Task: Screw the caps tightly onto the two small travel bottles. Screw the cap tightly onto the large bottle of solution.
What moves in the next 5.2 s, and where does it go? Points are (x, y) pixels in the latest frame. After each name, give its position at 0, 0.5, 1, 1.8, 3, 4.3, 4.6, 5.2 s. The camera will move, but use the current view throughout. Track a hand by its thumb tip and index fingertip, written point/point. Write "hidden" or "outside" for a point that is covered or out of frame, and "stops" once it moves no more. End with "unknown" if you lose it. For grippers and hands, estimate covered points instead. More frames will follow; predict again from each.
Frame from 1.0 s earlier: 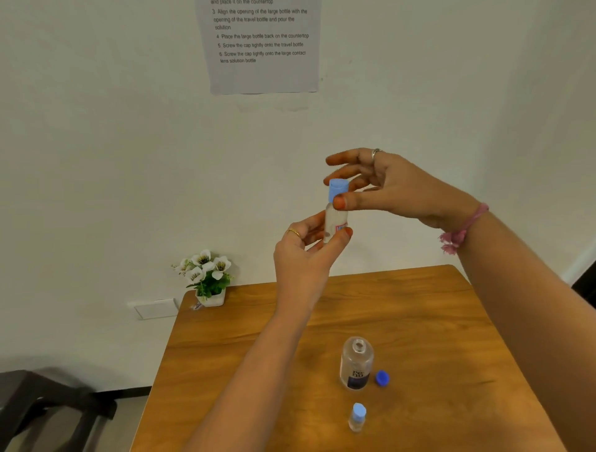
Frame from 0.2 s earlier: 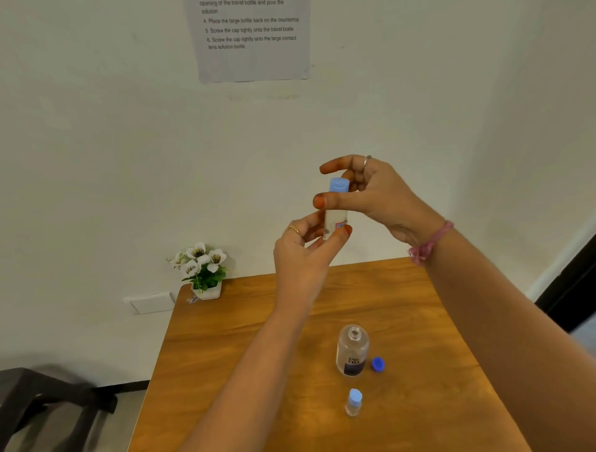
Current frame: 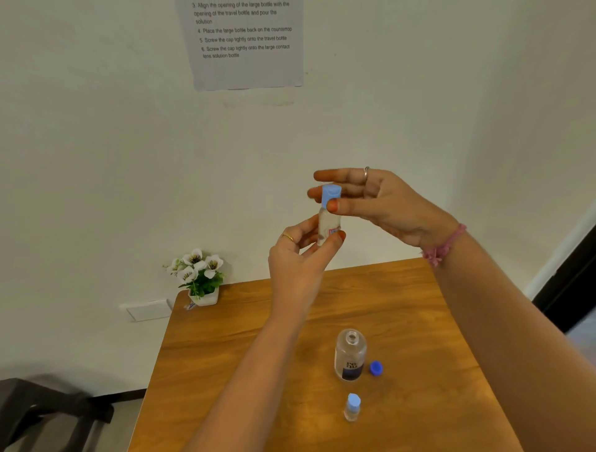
small travel bottle with light blue cap: (329, 213) (332, 217) (328, 225) (377, 327) (370, 404) stops
large clear solution bottle: (350, 355) (350, 355) (350, 355) (350, 355) (350, 355) (354, 276) (349, 255) (335, 263)
dark blue bottle cap: (376, 368) (376, 368) (376, 368) (376, 368) (376, 368) (383, 244) (363, 208) (342, 210)
left hand: (339, 229)/(323, 211) (342, 234)/(326, 216) (336, 239)/(316, 223) (349, 392)/(328, 352) (343, 426)/(336, 391) (369, 293)/(343, 261) (365, 268)/(334, 236) (355, 269)/(325, 238)
right hand: (328, 211)/(315, 179) (333, 210)/(315, 193) (324, 218)/(318, 200) (372, 325)/(369, 304) (387, 407)/(372, 376) (386, 252)/(381, 233) (368, 216)/(357, 196) (343, 219)/(330, 200)

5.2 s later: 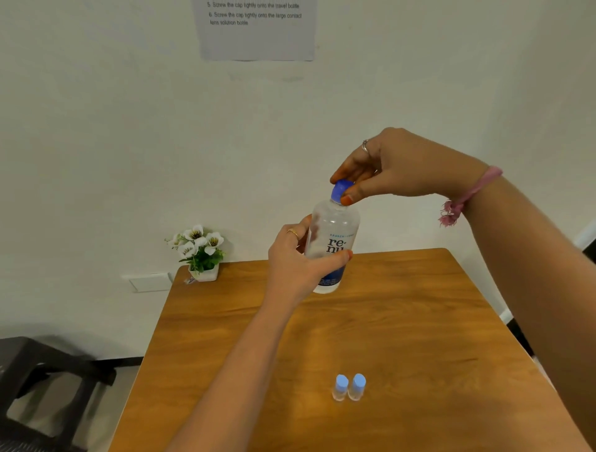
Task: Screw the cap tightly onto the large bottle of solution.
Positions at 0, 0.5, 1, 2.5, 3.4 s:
large clear solution bottle: (331, 245) (338, 255) (340, 255) (350, 306) (346, 340)
dark blue bottle cap: (342, 191) (348, 201) (347, 200) (354, 282) (346, 328)
left hand: (350, 252)/(323, 220) (356, 264)/(328, 226) (358, 265)/(330, 227) (365, 320)/(342, 290) (356, 365)/(343, 332)
right hand: (341, 200)/(330, 179) (352, 199)/(330, 180) (347, 191)/(337, 179) (352, 304)/(350, 272) (350, 349)/(351, 318)

